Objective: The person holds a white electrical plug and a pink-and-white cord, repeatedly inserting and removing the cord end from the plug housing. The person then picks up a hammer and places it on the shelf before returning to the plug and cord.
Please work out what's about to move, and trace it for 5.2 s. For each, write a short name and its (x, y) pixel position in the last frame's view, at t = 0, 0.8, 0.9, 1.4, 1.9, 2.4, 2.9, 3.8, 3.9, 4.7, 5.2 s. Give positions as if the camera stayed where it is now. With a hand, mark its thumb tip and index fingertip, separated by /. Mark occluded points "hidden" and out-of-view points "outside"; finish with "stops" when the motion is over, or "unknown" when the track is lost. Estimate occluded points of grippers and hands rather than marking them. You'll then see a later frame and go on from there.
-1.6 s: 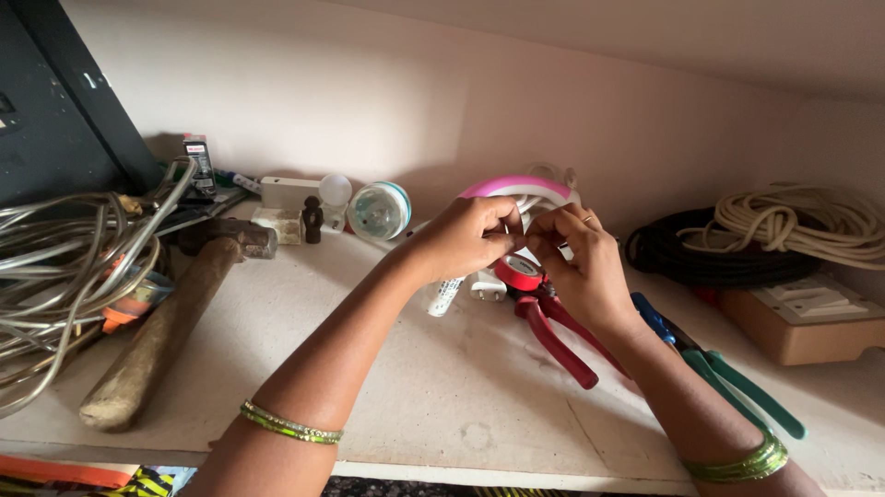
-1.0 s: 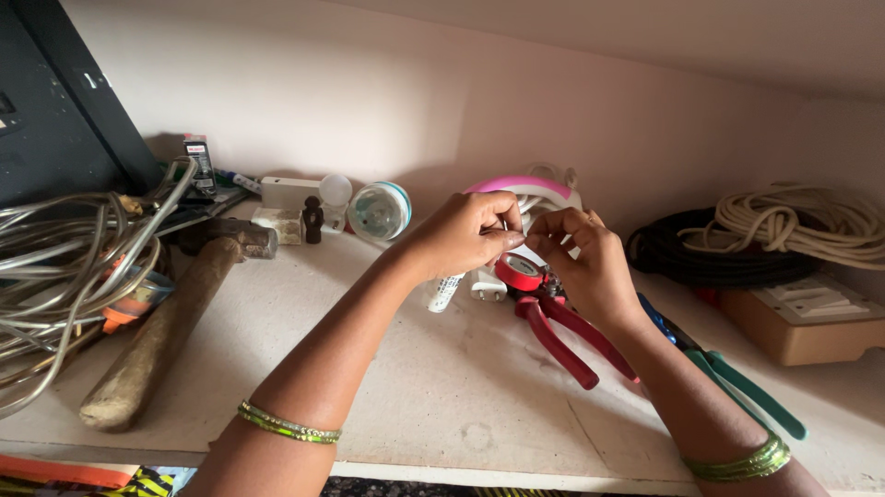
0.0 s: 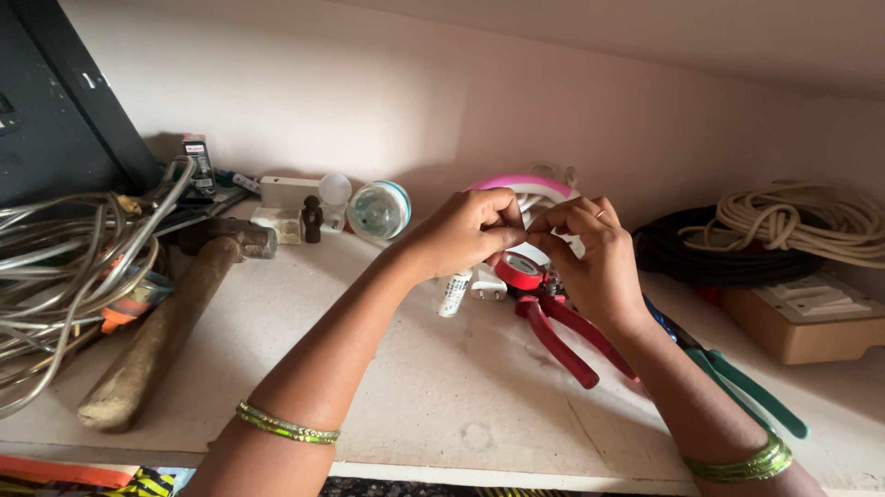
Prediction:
small white cylindrical electrical part with wire leads: (454, 294) (487, 288) (499, 289) (605, 201) (582, 248) (564, 251) (549, 290) stops
hammer with wooden handle: (172, 318) (172, 318) (172, 318) (172, 318) (172, 318) (172, 318) (172, 318) (172, 318) (136, 338) (161, 310) (203, 300)
left hand: (521, 237)/(513, 239) (522, 188)/(524, 192) (539, 187)/(537, 188) (469, 344)/(459, 312) (471, 385)/(460, 335) (480, 385)/(470, 322) (493, 380)/(475, 328) (237, 324)/(246, 296) (211, 326)/(210, 299) (171, 329)/(166, 299) (227, 312)/(196, 301)
right hand: (536, 240)/(540, 227) (487, 295)/(481, 258) (485, 283)/(479, 261) (570, 213)/(594, 195) (569, 245)/(590, 233) (571, 255)/(577, 251) (625, 220)/(634, 204) (417, 392)/(411, 353) (412, 395)/(410, 356) (390, 423)/(383, 373) (389, 423)/(383, 379)

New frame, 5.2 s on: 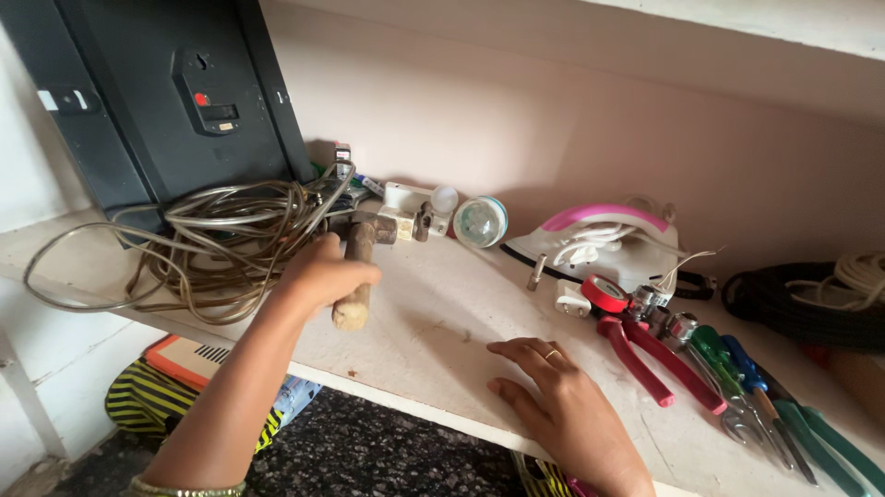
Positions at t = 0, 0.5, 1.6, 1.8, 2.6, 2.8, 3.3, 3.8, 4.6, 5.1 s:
hammer with wooden handle: (357, 265) (372, 255) (490, 328) (502, 332) (540, 342) (544, 343) (554, 337) (562, 336) stops
left hand: (370, 279)/(346, 268) (388, 254)/(378, 250) (515, 354)/(499, 333) (529, 357)/(513, 349) (572, 361)/(562, 372) (574, 359)/(560, 373) (595, 360)/(555, 363) (573, 339)/(552, 337) (600, 366)/(574, 331) (615, 384)/(585, 338)
right hand: (497, 385)/(495, 349) (498, 384)/(496, 352) (599, 350)/(597, 308) (603, 349)/(601, 309) (606, 344)/(606, 315) (605, 343)/(606, 313) (610, 336)/(602, 318) (602, 321)/(601, 296) (555, 263)/(534, 266) (551, 264)/(537, 262)

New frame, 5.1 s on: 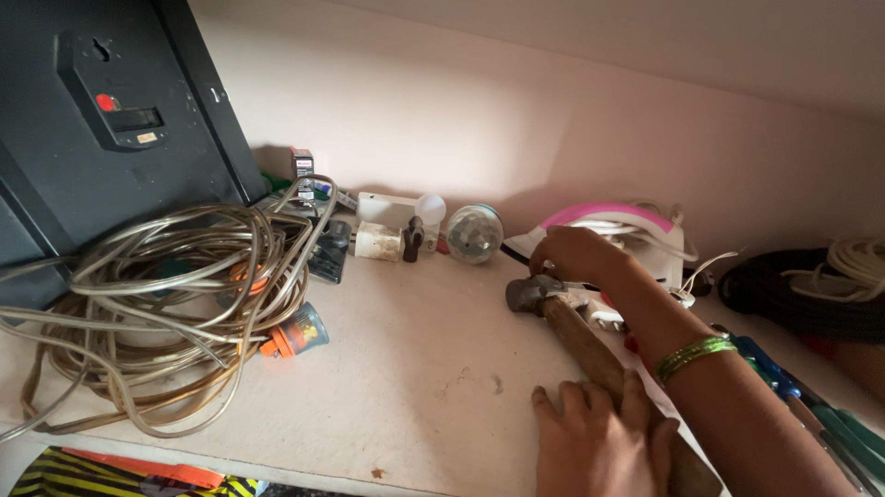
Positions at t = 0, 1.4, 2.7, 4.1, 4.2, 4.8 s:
small metal cylinder: hidden (605, 315) hidden (625, 313) stops
off-white adapter block: (378, 242) (378, 242) (378, 242) (406, 257) (457, 258) (587, 270)
left hand: (670, 424)/(622, 369) (634, 420)/(619, 375) (595, 379)/(586, 363) (399, 273)/(401, 237) (448, 274)/(448, 237) (570, 276)/(564, 267)
right hand: (552, 273)/(535, 272) (603, 313)/(596, 303) (566, 327)/(557, 312) (605, 265)/(607, 258) (611, 261)/(611, 253) (620, 251)/(625, 241)

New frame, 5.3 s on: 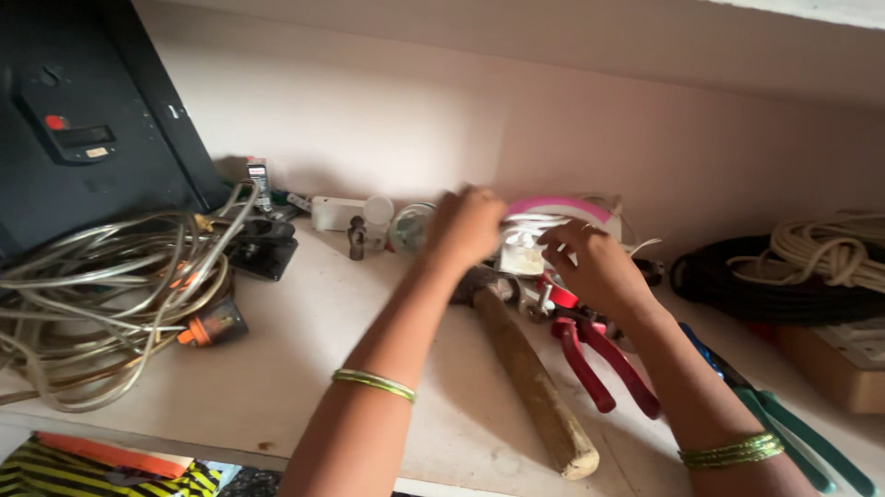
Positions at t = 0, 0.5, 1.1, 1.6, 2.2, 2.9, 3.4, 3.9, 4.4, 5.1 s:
small dark hammer head: (357, 237) (376, 240) (397, 242) (500, 235) (487, 251) (573, 232) (545, 288) (539, 306) (546, 312) (547, 318)
left hand: (488, 218)/(494, 219) (365, 235)/(356, 221) (391, 209)/(384, 222) (490, 230)/(491, 219) (481, 240)/(473, 232) (580, 229)/(564, 217) (554, 229)/(537, 225) (547, 235)/(532, 234) (471, 197)/(472, 196) (437, 243)/(416, 204)
right hand: (547, 253)/(543, 241) (539, 268)/(537, 253) (549, 257)/(548, 247) (554, 254)/(556, 244) (550, 258)/(553, 250) (562, 262)/(563, 240) (539, 318)/(542, 295) (541, 329)/(533, 299) (545, 328)/(535, 300) (550, 282)/(546, 269)

